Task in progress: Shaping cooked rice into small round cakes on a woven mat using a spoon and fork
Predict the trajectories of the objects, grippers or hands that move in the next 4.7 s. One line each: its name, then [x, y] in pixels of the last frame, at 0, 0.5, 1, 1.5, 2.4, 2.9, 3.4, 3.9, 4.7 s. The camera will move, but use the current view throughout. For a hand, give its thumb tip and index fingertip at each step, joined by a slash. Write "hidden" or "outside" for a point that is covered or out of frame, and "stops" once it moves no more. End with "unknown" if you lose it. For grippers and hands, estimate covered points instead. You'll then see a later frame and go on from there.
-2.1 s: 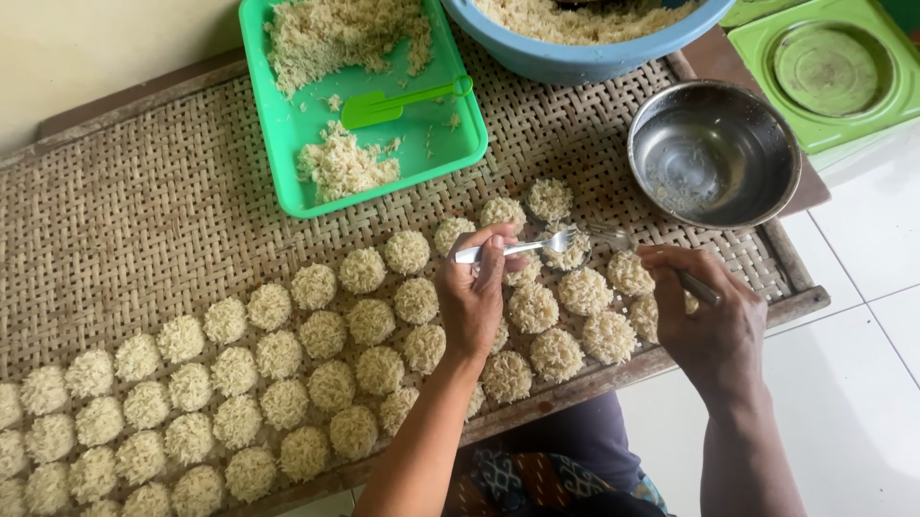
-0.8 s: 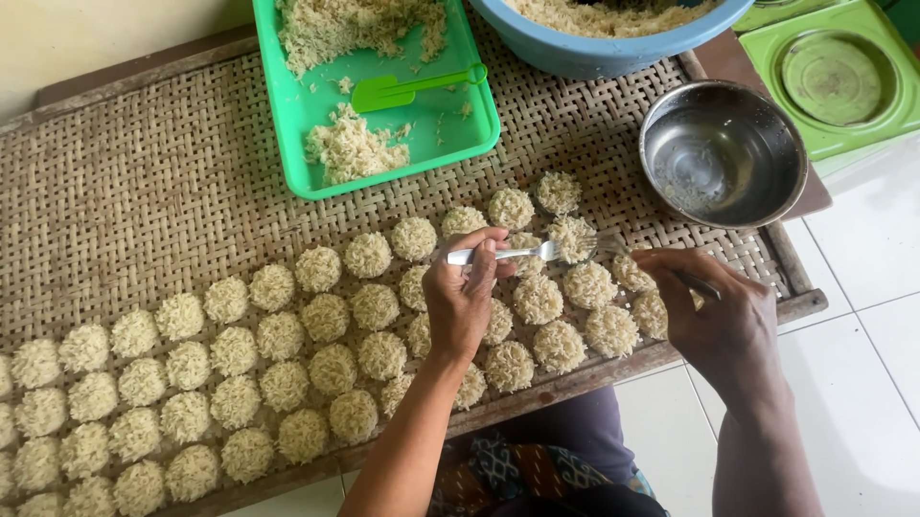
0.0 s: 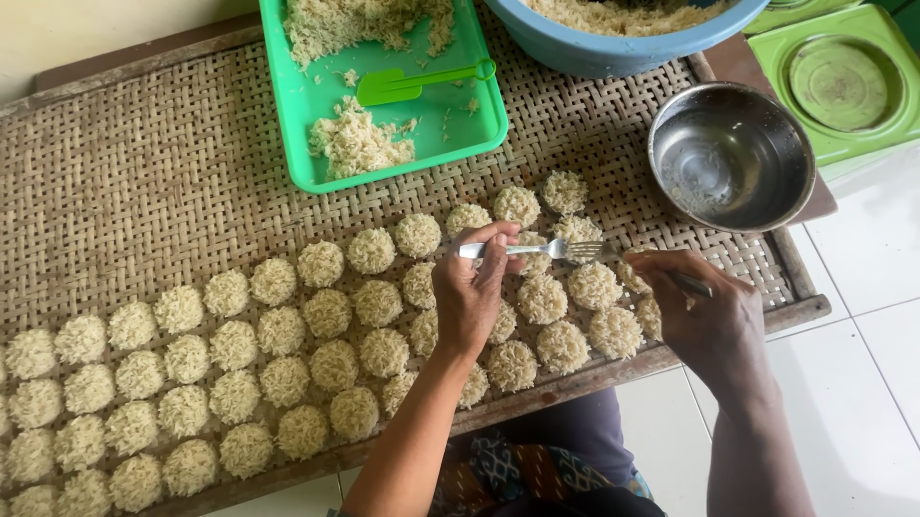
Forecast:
shiny silver fork: [520, 250] [499, 248] [514, 251] [507, 245] [489, 243] [476, 244] [467, 241] [451, 243] [508, 246]
dull gray metal fork: [644, 264] [631, 266] [643, 260] [644, 249] [639, 265] [631, 266] [614, 268] [571, 231] [617, 256]
left hand: [505, 242]/[515, 229] [485, 240]/[495, 225] [497, 244]/[506, 228] [491, 240]/[499, 225] [476, 237]/[484, 222] [461, 235]/[470, 219] [449, 233]/[461, 218] [432, 236]/[446, 222] [493, 237]/[501, 225]
right hand: [651, 271]/[639, 258] [635, 270]/[630, 261] [657, 265]/[645, 253] [657, 255]/[649, 244] [654, 270]/[645, 260] [648, 270]/[637, 262] [629, 276]/[615, 264] [575, 234]/[567, 226] [625, 257]/[614, 248]

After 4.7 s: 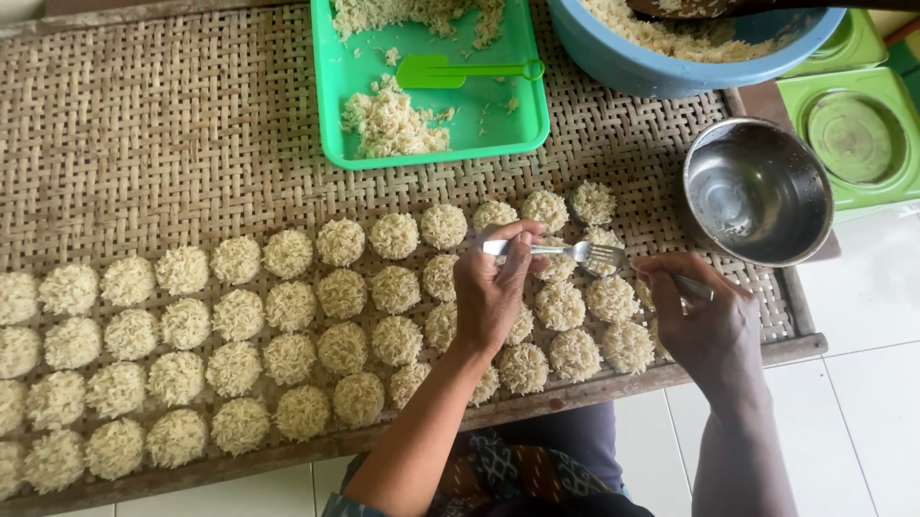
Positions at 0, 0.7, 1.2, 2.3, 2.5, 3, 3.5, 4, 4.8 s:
shiny silver fork: [543, 250] [550, 246] [519, 233] [557, 201] [557, 202] [551, 237] [554, 235] [565, 234] [552, 222]
dull gray metal fork: [650, 273] [676, 264] [660, 236] [675, 218] [685, 216] [687, 251] [674, 252] [681, 261] [694, 241]
left hand: [530, 239]/[538, 228] [538, 236]/[546, 227] [502, 226]/[509, 211] [544, 191]/[549, 180] [544, 190]/[549, 178] [538, 227]/[545, 216] [539, 225]/[545, 213] [548, 222]/[558, 210] [534, 213]/[540, 199]
right hand: [656, 275]/[648, 265] [677, 263]/[680, 256] [660, 224]/[664, 231] [684, 216]/[683, 212] [691, 215]/[689, 211] [696, 249]/[688, 247] [676, 253]/[677, 246] [685, 266]/[680, 258] [696, 244]/[696, 239]

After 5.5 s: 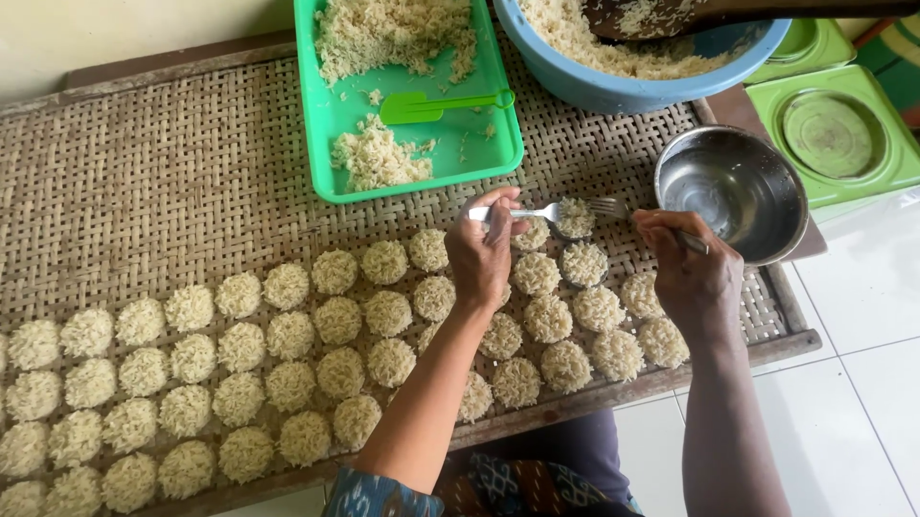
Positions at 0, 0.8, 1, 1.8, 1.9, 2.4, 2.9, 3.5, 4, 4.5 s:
shiny silver fork: [526, 213] [524, 210] [529, 205] [529, 262] [531, 267] [526, 258] [529, 254] [518, 270] [609, 259] [702, 155]
dull gray metal fork: [650, 224] [645, 216] [640, 217] [669, 270] [656, 276] [635, 266] [629, 268] [658, 285] [670, 280] [698, 224]
left hand: [507, 200]/[517, 189] [504, 200]/[515, 189] [510, 194]/[518, 182] [514, 252]/[522, 242] [517, 260]/[525, 249] [507, 245]/[516, 235] [511, 240]/[522, 230] [502, 261]/[509, 248] [646, 257]/[661, 236] [694, 126]/[704, 126]
right hand: [651, 221]/[644, 225] [646, 211]/[636, 217] [644, 215]/[635, 220] [674, 268]/[670, 260] [667, 279]/[661, 270] [638, 268]/[626, 270] [631, 269]/[623, 272] [672, 289]/[662, 278] [654, 276]/[646, 266] [723, 214]/[714, 211]

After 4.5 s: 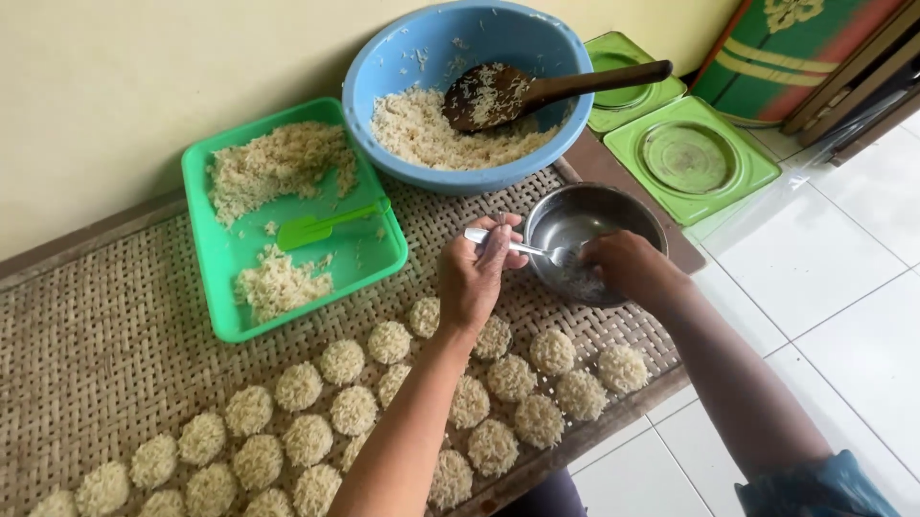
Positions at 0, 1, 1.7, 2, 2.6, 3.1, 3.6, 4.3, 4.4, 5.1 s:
shiny silver fork: [520, 247] [578, 263] [355, 246] [148, 270] [144, 287] [145, 292] [146, 291] [149, 294] [149, 294] [176, 293]
dull gray metal fork: [517, 317] [546, 220] [289, 238] [98, 298] hidden hidden [139, 309] [153, 305] [153, 305] hidden
green plastic spatula: [331, 223] [331, 223] [331, 223] [331, 223] [360, 212] [325, 288] [336, 215] [341, 245] stops
pinch-sized clump of rice: hidden hidden hidden hidden hidden hidden hidden [291, 242] [293, 243] [402, 270]
left hand: [503, 228]/[515, 223] [554, 228]/[565, 227] [306, 244]/[329, 222] [106, 293]/[113, 275] [119, 296]/[118, 284] [126, 299]/[119, 288] [131, 295]/[121, 287] [135, 291]/[126, 285] [134, 292]/[126, 285] [166, 297]/[154, 288]
right hand: [594, 269]/[588, 267] [571, 250]/[560, 236] [613, 281]/[581, 255] [397, 252]/[373, 252] [361, 211]/[339, 203] [304, 296]/[294, 292] [330, 237]/[322, 204] [293, 252]/[280, 241] [296, 257]/[284, 243] [408, 276]/[391, 250]

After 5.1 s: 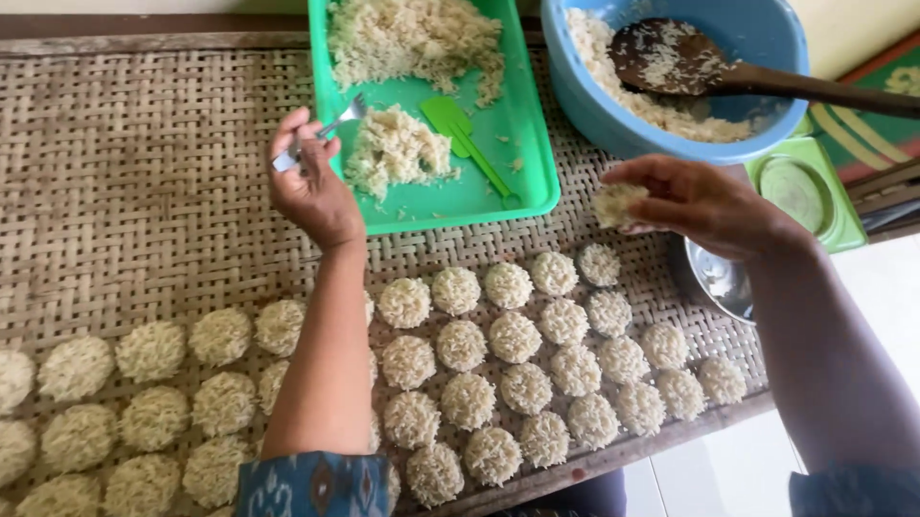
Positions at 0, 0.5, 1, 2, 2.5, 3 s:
shiny silver fork: [323, 131] [337, 131] [338, 134] [337, 133] [337, 131] [500, 144]
pinch-sized clump of rice: [620, 205] [646, 306] [636, 298] [624, 257] [616, 252] hidden
left hand: [311, 132]/[302, 114] [317, 127]/[317, 110] [311, 127]/[314, 112] [311, 126]/[314, 112] [310, 124]/[313, 109] [475, 131]/[492, 119]
right hand: [639, 215]/[603, 178] [658, 314]/[638, 292] [637, 313]/[622, 291] [639, 261]/[622, 252] [639, 246]/[614, 241] [620, 259]/[618, 252]

